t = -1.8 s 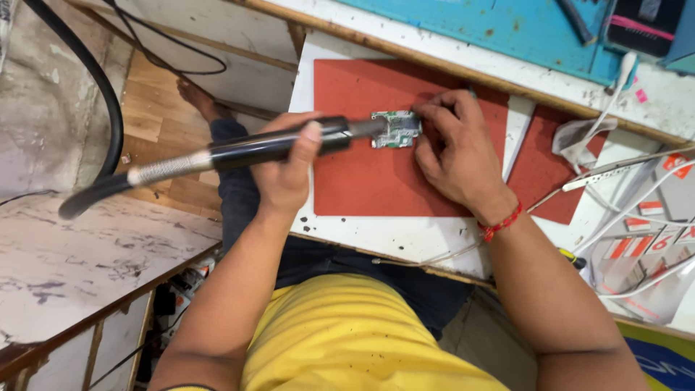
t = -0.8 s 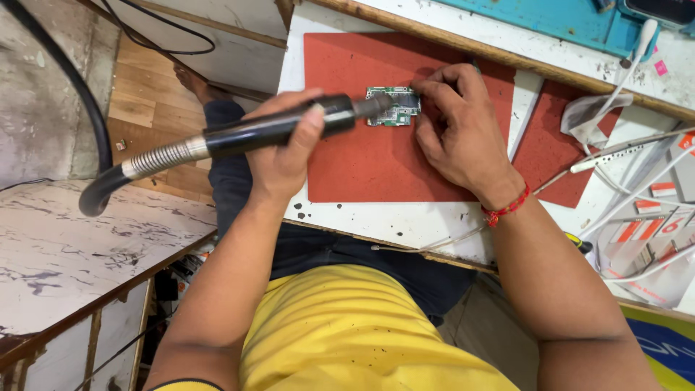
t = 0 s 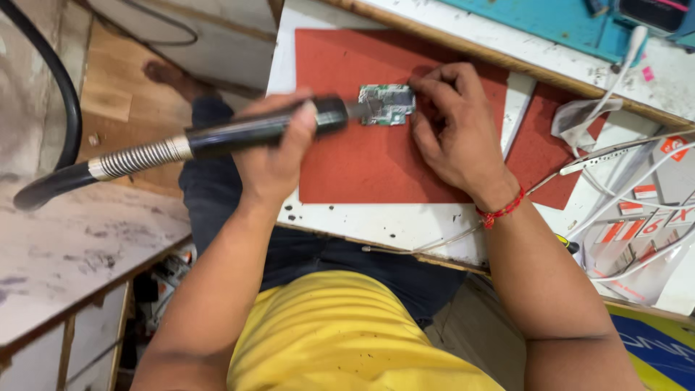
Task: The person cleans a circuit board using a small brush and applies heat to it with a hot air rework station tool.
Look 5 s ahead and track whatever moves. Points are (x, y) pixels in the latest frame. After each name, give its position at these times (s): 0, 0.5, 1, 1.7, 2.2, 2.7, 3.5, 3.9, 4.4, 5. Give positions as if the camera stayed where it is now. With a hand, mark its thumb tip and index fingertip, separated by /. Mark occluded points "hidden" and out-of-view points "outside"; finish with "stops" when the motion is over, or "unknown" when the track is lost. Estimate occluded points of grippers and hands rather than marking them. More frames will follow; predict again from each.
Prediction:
black hot air gun handpiece: (252, 131) (248, 127) (252, 125) (264, 132) (265, 141) (259, 133) (254, 130) (262, 132) (257, 127) (256, 128)
left hand: (311, 113)/(307, 98) (298, 99)/(294, 83) (307, 107)/(303, 88) (319, 117)/(315, 99) (324, 128)/(320, 106) (317, 117)/(312, 96) (310, 106)/(304, 87) (317, 115)/(311, 94) (311, 107)/(307, 87) (310, 106)/(303, 86)

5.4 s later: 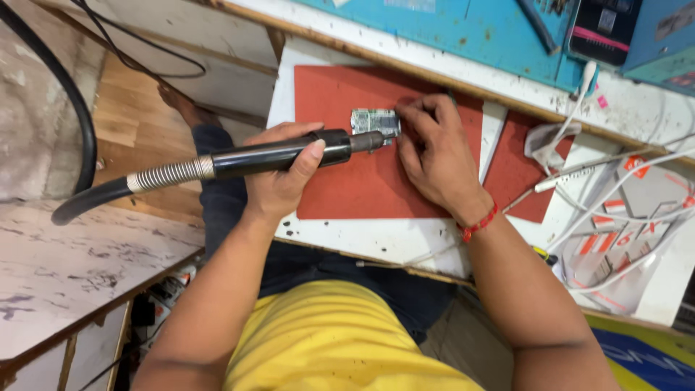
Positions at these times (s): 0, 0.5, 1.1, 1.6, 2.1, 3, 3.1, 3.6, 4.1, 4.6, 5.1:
left hand: (321, 145)/(319, 128) (310, 143)/(312, 127) (318, 148)/(315, 128) (311, 137)/(306, 119) (311, 134)/(306, 119) (310, 140)/(307, 123) (323, 147)/(319, 130) (307, 134)/(305, 120) (312, 143)/(310, 122) (321, 147)/(316, 125) (317, 135)/(310, 117)

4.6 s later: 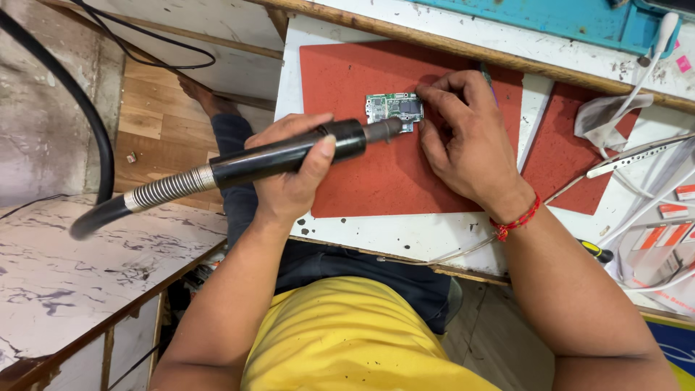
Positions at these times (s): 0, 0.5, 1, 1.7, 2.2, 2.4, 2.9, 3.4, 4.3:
left hand: (332, 142)/(327, 117) (327, 129)/(320, 108) (324, 134)/(321, 112) (329, 141)/(326, 118) (329, 140)/(324, 116) (319, 137)/(316, 118) (325, 142)/(322, 119) (325, 131)/(319, 112) (330, 141)/(327, 120)

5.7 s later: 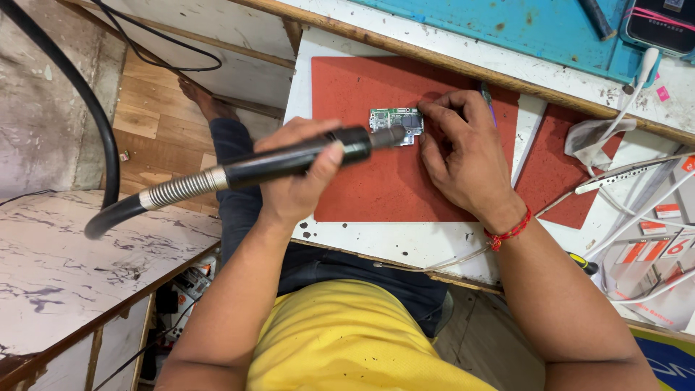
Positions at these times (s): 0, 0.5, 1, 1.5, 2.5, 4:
black hot air gun handpiece: (283, 162) (280, 158) (269, 128) (272, 109) (278, 64) (322, 71)
left hand: (338, 150)/(335, 125) (334, 143)/(329, 121) (336, 114)/(342, 89) unknown

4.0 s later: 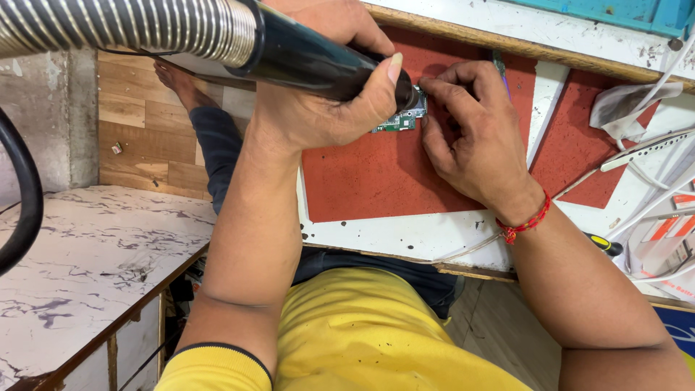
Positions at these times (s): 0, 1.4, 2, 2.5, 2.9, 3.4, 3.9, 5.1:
black hot air gun handpiece: (304, 59) (294, 56) (296, 60) (281, 54) (284, 52) (286, 47) stops
left hand: (398, 58)/(382, 64) (389, 62)/(374, 67) (392, 61)/(375, 64) (384, 56)/(367, 61) (387, 57)/(371, 58) (386, 54)/(372, 59) (387, 60)/(374, 64) (388, 53)/(377, 57)

